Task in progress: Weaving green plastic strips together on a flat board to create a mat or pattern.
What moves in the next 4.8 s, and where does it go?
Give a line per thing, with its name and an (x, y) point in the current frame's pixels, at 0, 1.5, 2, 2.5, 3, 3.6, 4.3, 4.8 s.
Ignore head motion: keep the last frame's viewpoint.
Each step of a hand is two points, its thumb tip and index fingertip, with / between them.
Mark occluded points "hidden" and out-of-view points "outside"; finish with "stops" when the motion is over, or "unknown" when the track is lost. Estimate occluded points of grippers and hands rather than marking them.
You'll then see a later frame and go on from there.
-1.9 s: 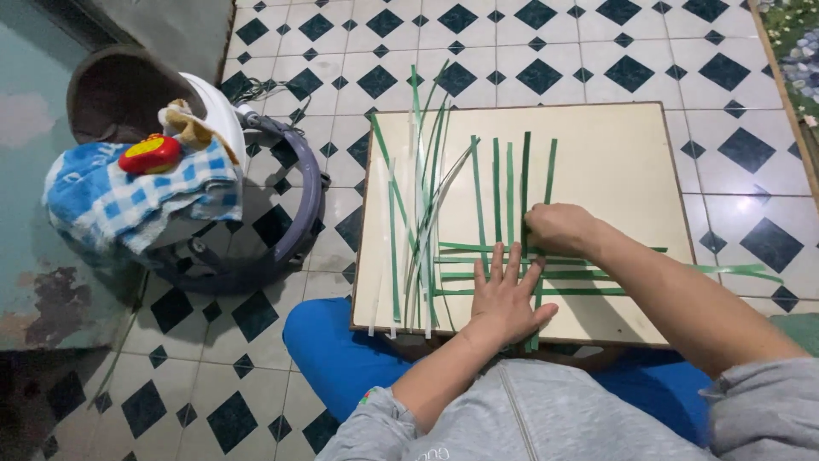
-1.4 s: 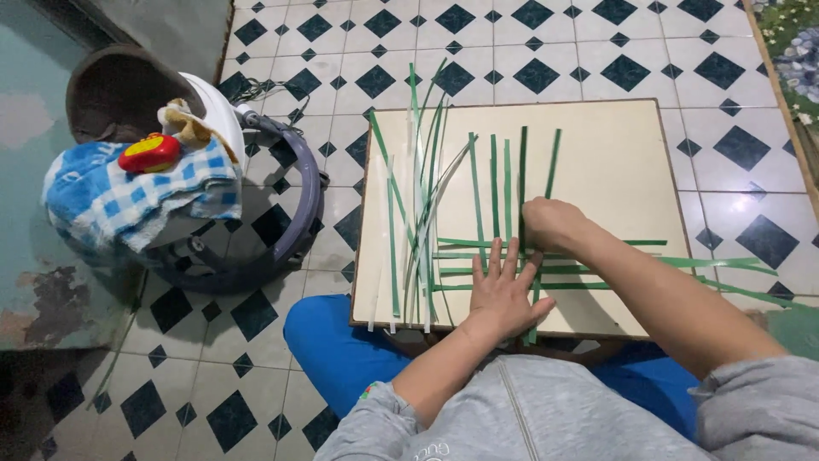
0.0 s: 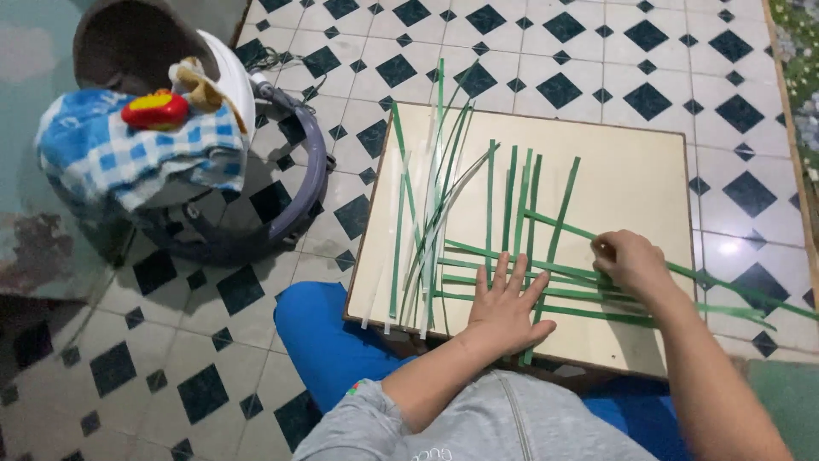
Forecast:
long green plastic strip: (668, 265) (643, 274) (646, 243) (640, 257) (640, 261) (641, 214) (628, 181) (634, 149)
right hand: (596, 256)/(594, 252) (521, 211)/(521, 217) (517, 185)/(522, 185) (523, 166)/(525, 174) (511, 179)/(514, 168) (521, 182)/(519, 178) (505, 199)/(506, 197) (607, 179)/(591, 159)

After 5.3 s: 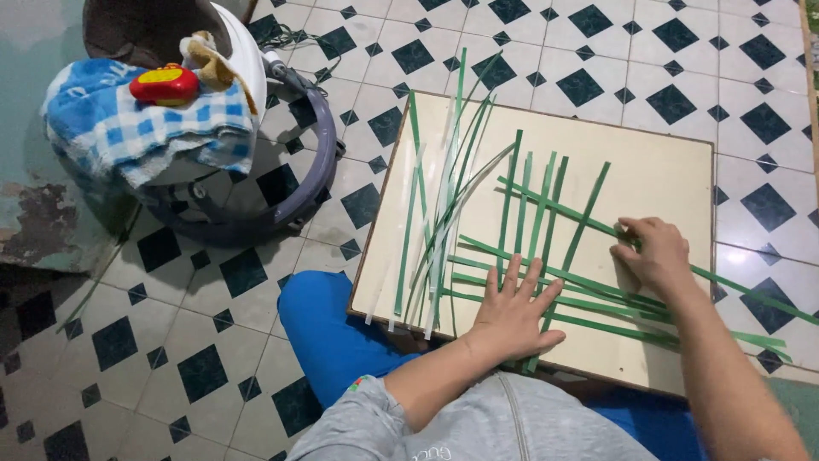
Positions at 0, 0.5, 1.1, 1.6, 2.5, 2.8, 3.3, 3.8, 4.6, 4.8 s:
long green plastic strip: (650, 250) (634, 276) (649, 241) (643, 265) (635, 270) (627, 268) (634, 270) (632, 272) (628, 292) (623, 293)
right hand: (613, 243)/(614, 224) (601, 249)/(601, 252) (597, 236)/(588, 230) (581, 264)/(573, 256) (576, 280)/(574, 252) (577, 276)/(573, 253) (578, 274)/(573, 255) (586, 259)/(584, 249) (523, 216)/(520, 204) (510, 181)/(513, 169)

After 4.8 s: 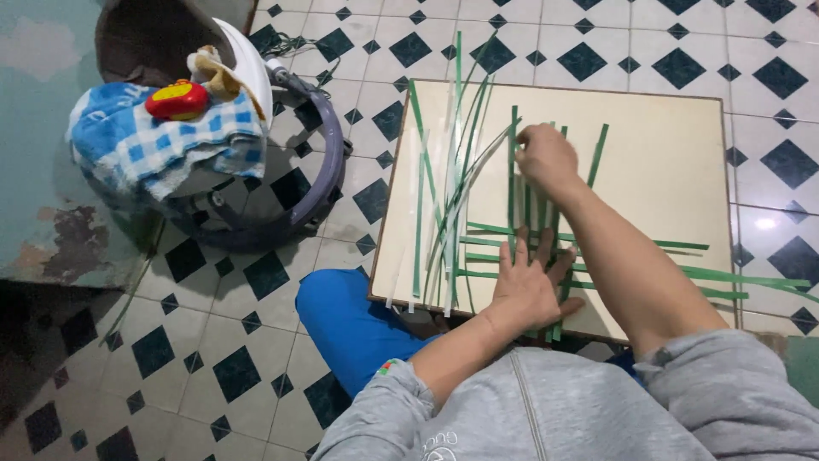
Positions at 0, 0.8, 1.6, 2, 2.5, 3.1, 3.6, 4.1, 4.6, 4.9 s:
long green plastic strip: (638, 257) (619, 257) (644, 200) (648, 201) hidden hidden (630, 198) (635, 150) (642, 221) (645, 223)
right hand: (514, 156)/(516, 145) (565, 208)/(565, 200) (571, 211)/(568, 203) (510, 216)/(500, 201) (520, 145)/(520, 137) (528, 145)/(524, 144) (526, 178)/(518, 175) (603, 171)/(587, 165) (563, 198)/(558, 193) (568, 204)/(560, 198)

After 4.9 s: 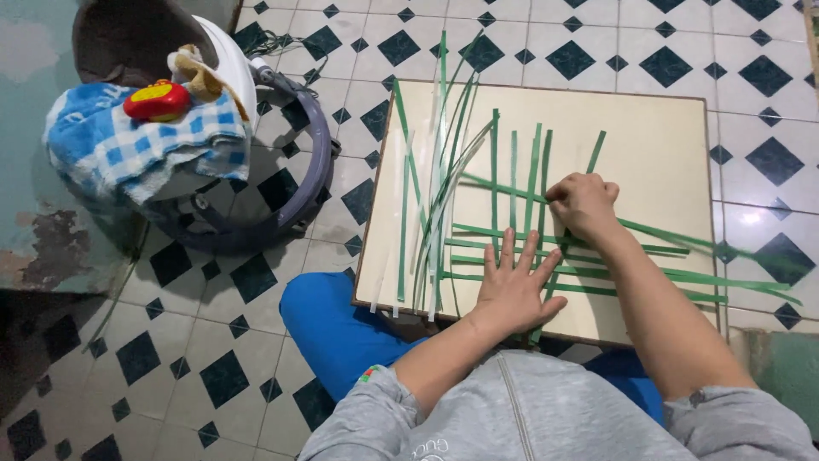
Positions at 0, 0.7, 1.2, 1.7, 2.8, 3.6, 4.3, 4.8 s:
right hand: (552, 204)/(545, 198) (544, 220)/(537, 219) (575, 196)/(578, 180) (556, 202)/(571, 188) (553, 206)/(553, 191) (596, 251)/(594, 240) (591, 245)/(586, 237) (573, 229)/(569, 217)

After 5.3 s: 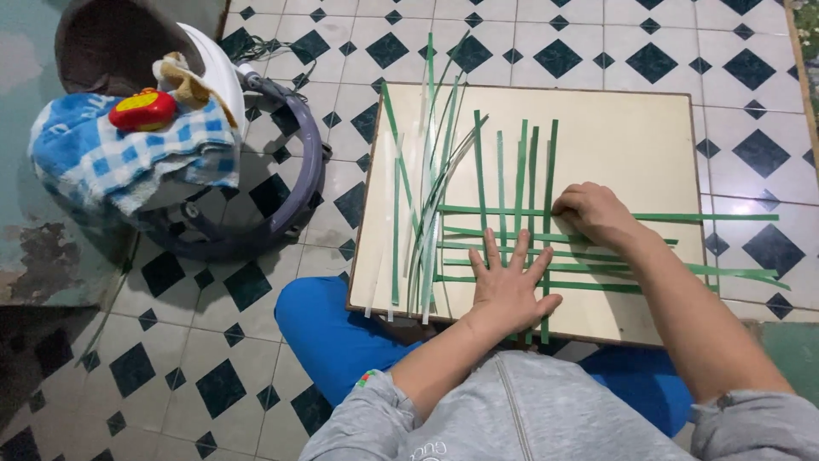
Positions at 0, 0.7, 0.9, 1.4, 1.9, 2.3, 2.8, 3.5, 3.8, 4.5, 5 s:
right hand: (558, 215)/(556, 214) (502, 221)/(506, 201) (494, 226)/(496, 207) (513, 226)/(489, 218) (512, 231)/(493, 221) (495, 234)/(490, 224) (469, 236)/(471, 236) (531, 223)/(525, 216) (570, 241)/(567, 231) (568, 250)/(561, 233) (566, 249)/(560, 230)

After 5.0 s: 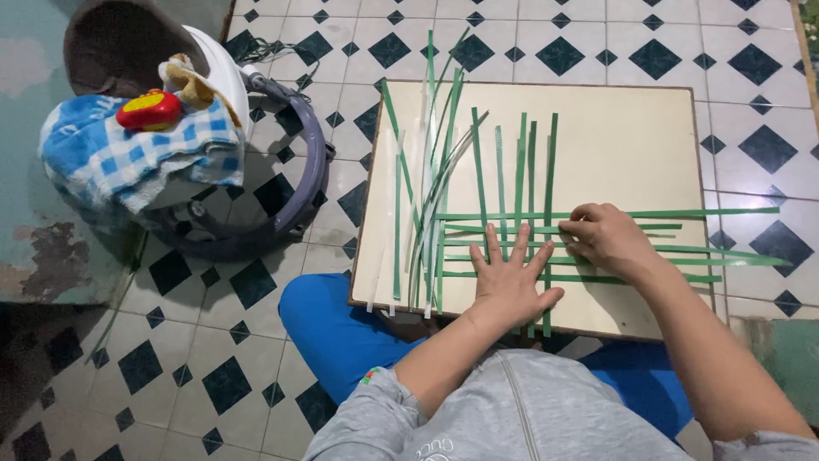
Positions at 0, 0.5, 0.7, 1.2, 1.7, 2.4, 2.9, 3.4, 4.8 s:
long green plastic strip: (607, 214) (607, 215) (605, 216) (615, 235) (612, 234) (607, 214) (608, 227) stops
left hand: (563, 289)/(548, 245) (562, 290)/(547, 245) (563, 289)/(547, 246) (563, 294)/(545, 253) (563, 294)/(550, 249) (564, 293)/(550, 248) (562, 293)/(548, 251) (565, 293)/(548, 252) (563, 295)/(531, 272)
right hand: (568, 245)/(561, 227) (556, 229)/(553, 215) (554, 231)/(553, 216) (536, 208)/(534, 199) (507, 219)/(500, 214) (498, 224)/(496, 218) (490, 223)/(479, 213) (486, 221)/(479, 221) (485, 222)/(482, 219)

